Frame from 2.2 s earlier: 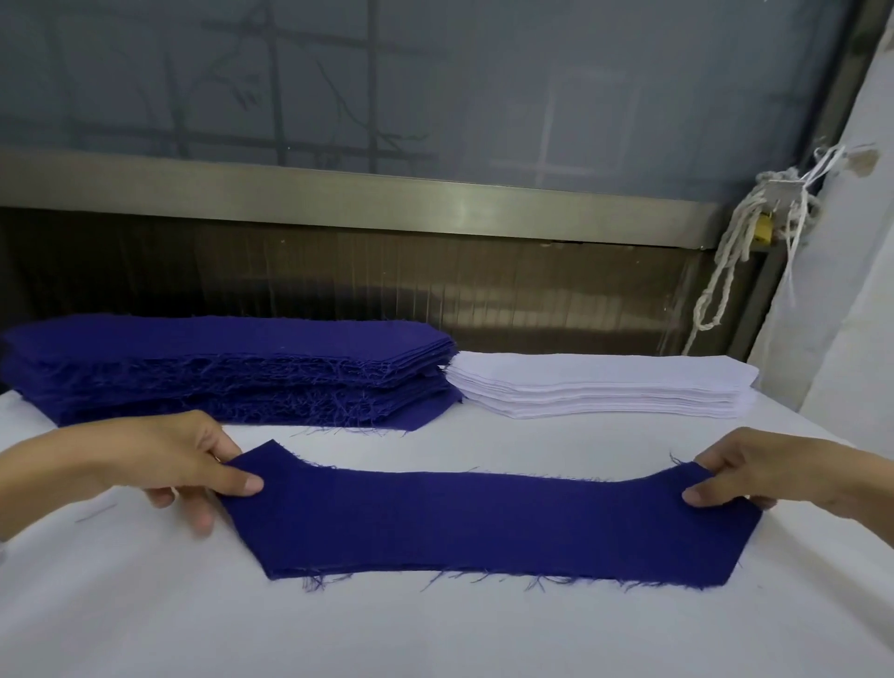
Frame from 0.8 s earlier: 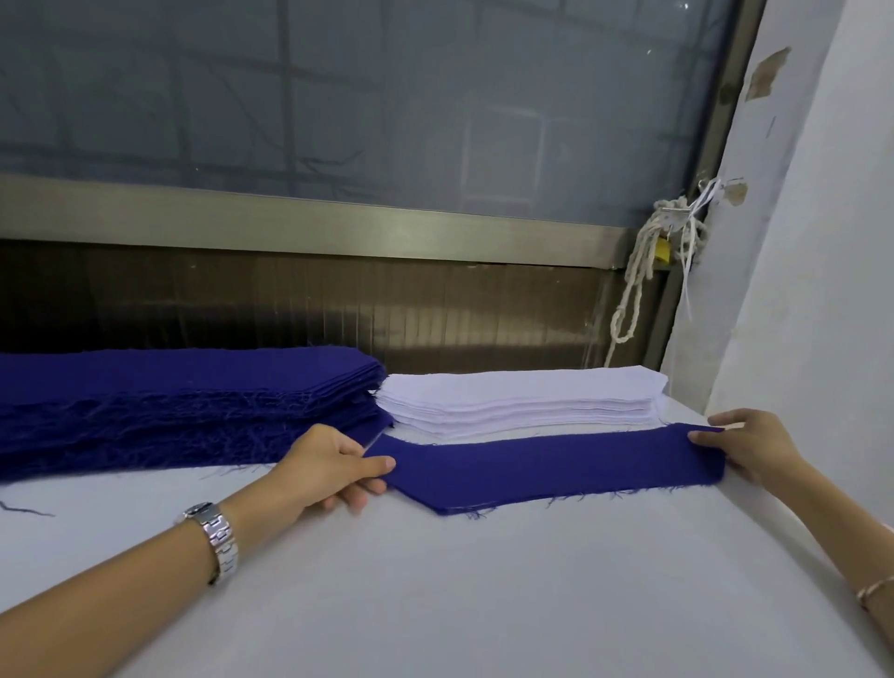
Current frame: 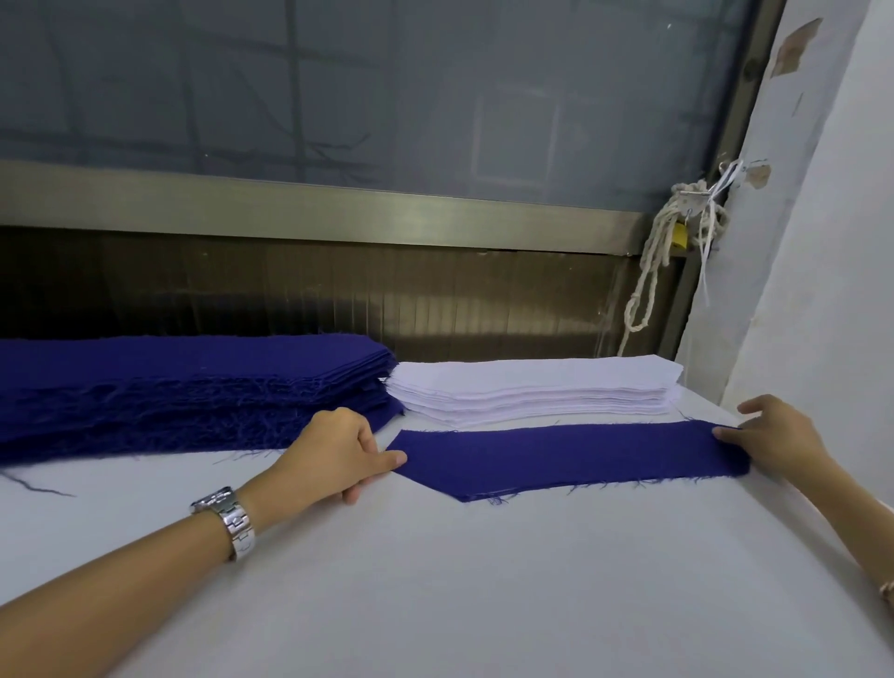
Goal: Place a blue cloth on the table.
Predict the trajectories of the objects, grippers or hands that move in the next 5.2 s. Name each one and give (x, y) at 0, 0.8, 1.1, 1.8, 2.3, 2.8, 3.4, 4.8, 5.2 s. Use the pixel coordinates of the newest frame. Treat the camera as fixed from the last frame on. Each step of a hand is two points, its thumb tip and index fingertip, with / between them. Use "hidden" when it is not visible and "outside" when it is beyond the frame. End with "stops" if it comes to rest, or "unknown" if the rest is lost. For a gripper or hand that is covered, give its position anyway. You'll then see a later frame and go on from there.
blue cloth piece: (175, 356) (175, 356) (175, 356) (175, 356) (175, 356) (177, 357) (191, 345) (404, 561) (402, 566)
left hand: (403, 451)/(373, 469) (151, 328)/(159, 326) (81, 332)/(94, 330) (57, 340)/(62, 337) (60, 339)/(63, 337) (53, 346)/(63, 316) (27, 319)/(32, 312) (216, 543)/(188, 548) (209, 559)/(160, 551)
right hand: (716, 434)/(744, 416) (434, 356)/(428, 364) (370, 330)/(370, 348) (355, 340)/(363, 349) (353, 342)/(352, 347) (350, 331)/(335, 321) (356, 324)/(344, 317) (603, 513)/(615, 510) (606, 515)/(618, 506)

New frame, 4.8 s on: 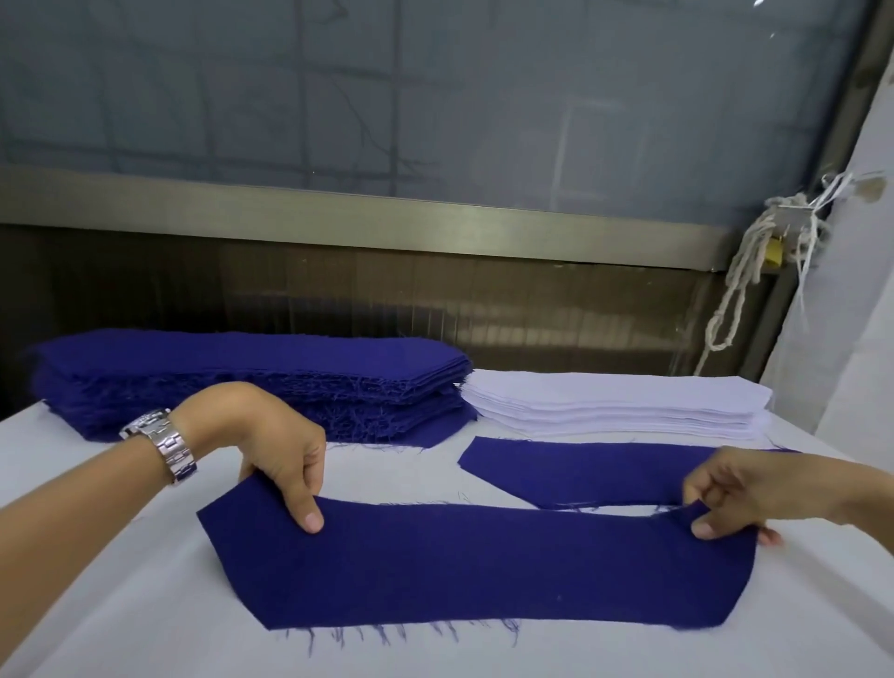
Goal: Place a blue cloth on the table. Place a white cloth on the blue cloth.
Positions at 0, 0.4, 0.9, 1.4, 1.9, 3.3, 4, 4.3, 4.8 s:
blue cloth piece: (482, 562) (480, 566) (481, 567) (476, 564) (486, 587) stops
left hand: (319, 524)/(292, 526) (313, 538)/(274, 526) (273, 538)/(270, 506) (380, 438)/(347, 428) (493, 362)/(494, 360) (500, 372)/(494, 360) (500, 370)/(513, 352) (495, 367)/(521, 361) (508, 331)/(505, 333)
right hand: (690, 536)/(703, 535) (693, 539)/(706, 531) (693, 539)/(706, 533) (697, 537)/(715, 523) (733, 397)/(740, 418) (764, 381)/(757, 374) (772, 391)/(766, 387) (770, 398)/(765, 395) (778, 368)/(778, 378)

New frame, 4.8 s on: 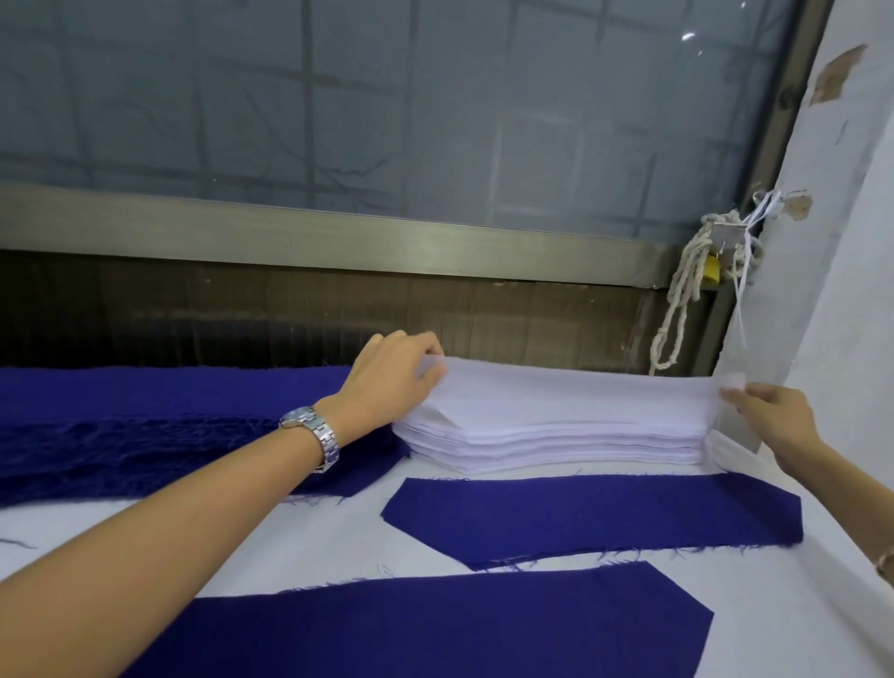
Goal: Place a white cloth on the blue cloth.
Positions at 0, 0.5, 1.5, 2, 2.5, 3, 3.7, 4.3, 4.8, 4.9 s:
white cloth piece: (570, 398) (485, 431) (407, 646) (397, 659) (393, 661) (391, 657) (389, 655) (409, 647) (402, 651) (402, 651)
left hand: (442, 357)/(439, 360) (297, 396)/(305, 411) (103, 637)/(110, 648) (120, 637)/outside (127, 640)/outside (117, 634)/outside (67, 601)/outside (90, 626)/outside (276, 464)/(265, 468) (342, 431)/(340, 426)
right hand: (722, 387)/(722, 398) (672, 403)/(675, 423) (655, 562)/(687, 561) (651, 585)/(684, 579) (656, 604)/(667, 592) (658, 583)/(684, 593) (657, 564)/(660, 566) (674, 587)/(645, 541) (663, 444)/(656, 449) (680, 421)/(672, 430)

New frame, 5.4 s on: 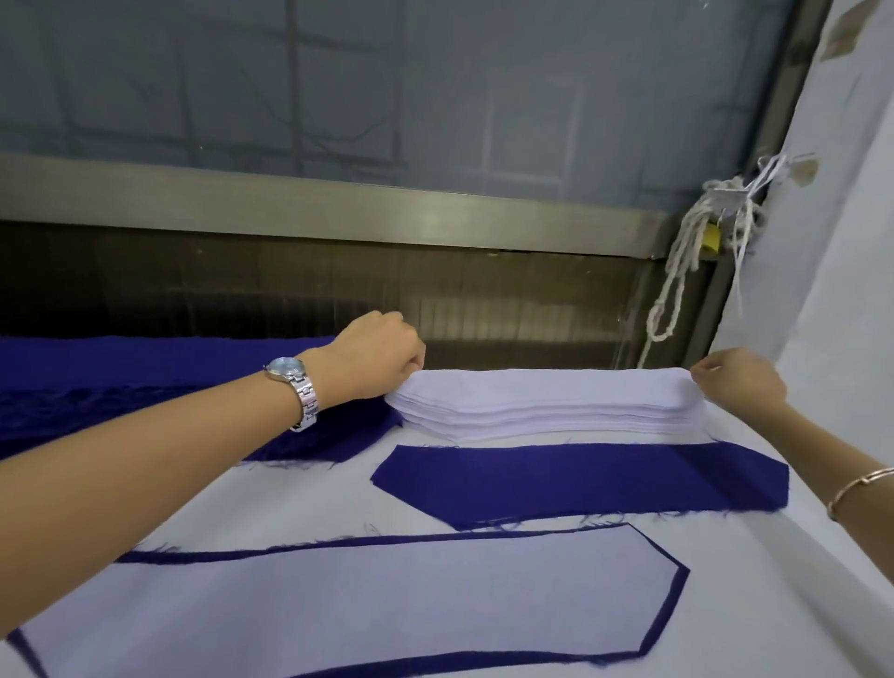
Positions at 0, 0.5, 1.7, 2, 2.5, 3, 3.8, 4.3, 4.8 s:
white cloth piece: (550, 387) (551, 386) (562, 360) (541, 357) (452, 454) (413, 553) (416, 588) stops
left hand: (418, 352)/(420, 363) (422, 373)/(414, 377) (424, 331)/(420, 336) (379, 314)/(384, 318) (205, 419)/(206, 445) (77, 579)/(64, 591) (103, 598)/(10, 611) (97, 596)/(1, 639) (89, 588)/(17, 631)
right hand: (705, 369)/(704, 382) (692, 373)/(690, 385) (715, 357)/(715, 357) (708, 350)/(707, 351) (640, 429)/(654, 441) (644, 513)/(678, 516) (640, 537)/(663, 536) (639, 547)/(659, 539) (650, 549)/(677, 540)

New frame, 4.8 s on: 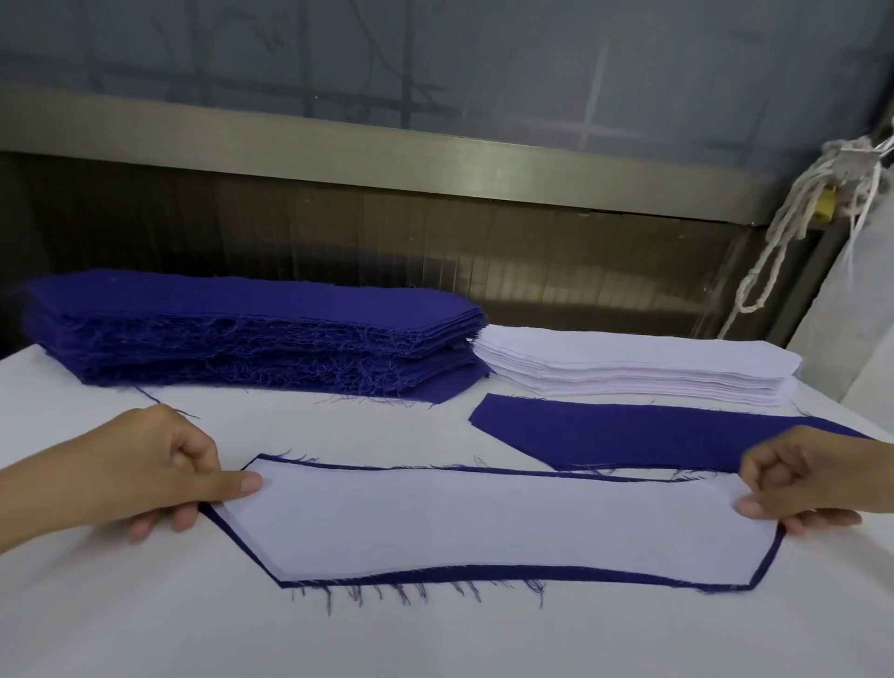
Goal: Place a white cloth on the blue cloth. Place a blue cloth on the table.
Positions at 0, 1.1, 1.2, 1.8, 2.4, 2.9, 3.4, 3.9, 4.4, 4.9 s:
left hand: (263, 479)/(204, 509) (228, 306)/(228, 312) (231, 279)/(237, 277) (238, 283)/(240, 279) (253, 280)/(228, 283) (259, 279)/(229, 282) (241, 284)/(231, 271) (227, 295)/(235, 277) (226, 300)/(231, 264) (223, 295)/(223, 247)
right hand: (735, 507)/(761, 503) (610, 376)/(605, 386) (563, 339)/(556, 346) (432, 291)/(443, 302) (435, 295)/(438, 300) (435, 296)/(438, 305) (426, 288)/(424, 273) (432, 285)/(437, 284) (436, 268)/(436, 270) (447, 292)/(435, 281)

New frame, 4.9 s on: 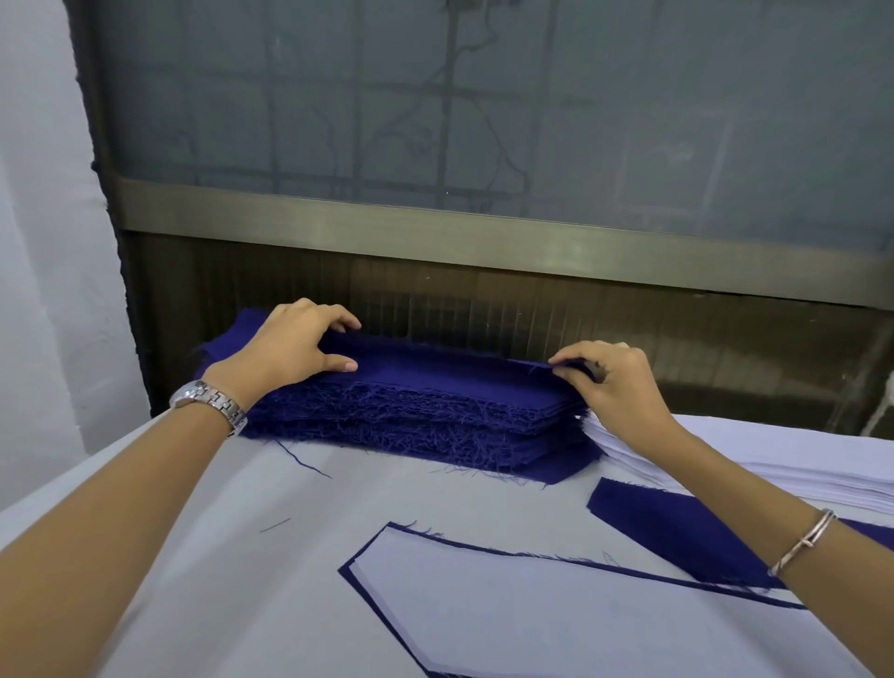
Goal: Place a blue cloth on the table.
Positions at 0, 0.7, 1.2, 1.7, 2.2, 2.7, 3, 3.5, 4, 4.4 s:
blue cloth piece: (405, 365) (414, 348) (527, 391) (627, 584) (643, 632) (636, 634) (639, 635) (644, 636) (633, 632) (630, 632)
left hand: (355, 362)/(358, 319) (298, 302)/(291, 291) (370, 329)/(375, 340) (417, 492)/(418, 509) (420, 551)/(400, 554) (407, 552)/(379, 554) (389, 556)/(372, 537) (383, 549)/(377, 529) (420, 585)/(418, 531) (418, 590)/(427, 539)
right hand: (562, 370)/(551, 359) (579, 350)/(573, 345) (748, 402)/(727, 397) (888, 592)/(855, 584) outside/(874, 627) outside/(873, 629) outside/(879, 628) outside outside outside

